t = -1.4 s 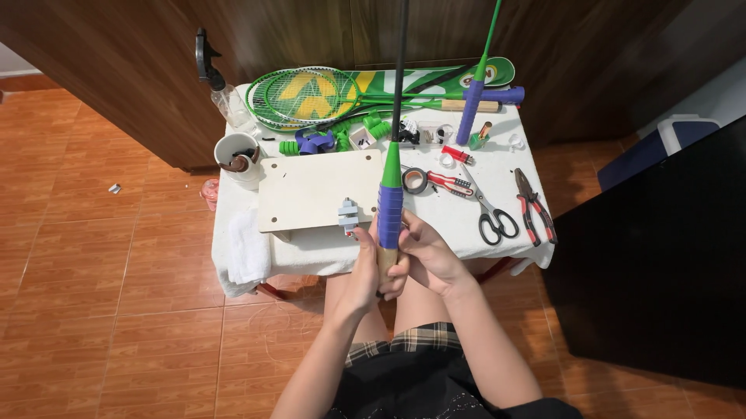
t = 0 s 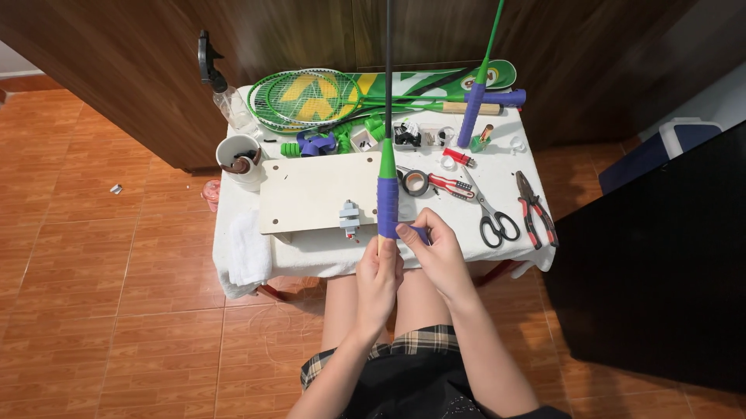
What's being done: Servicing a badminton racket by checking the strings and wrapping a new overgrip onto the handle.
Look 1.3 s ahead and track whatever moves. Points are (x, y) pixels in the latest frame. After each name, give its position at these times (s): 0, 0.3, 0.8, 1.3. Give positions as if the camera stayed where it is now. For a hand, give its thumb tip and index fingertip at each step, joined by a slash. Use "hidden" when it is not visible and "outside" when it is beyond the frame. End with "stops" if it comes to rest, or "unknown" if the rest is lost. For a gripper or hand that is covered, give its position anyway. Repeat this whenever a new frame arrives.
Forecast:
badminton racket with black shaft and green cone: (387, 166) (392, 166) (404, 177) (369, 189)
left hand: (387, 239)/(396, 256) (382, 241)/(394, 259) (384, 248)/(407, 276) (325, 159)/(346, 139)
right hand: (401, 227)/(418, 240) (401, 226)/(412, 237) (411, 244)/(390, 228) (387, 245)/(402, 233)

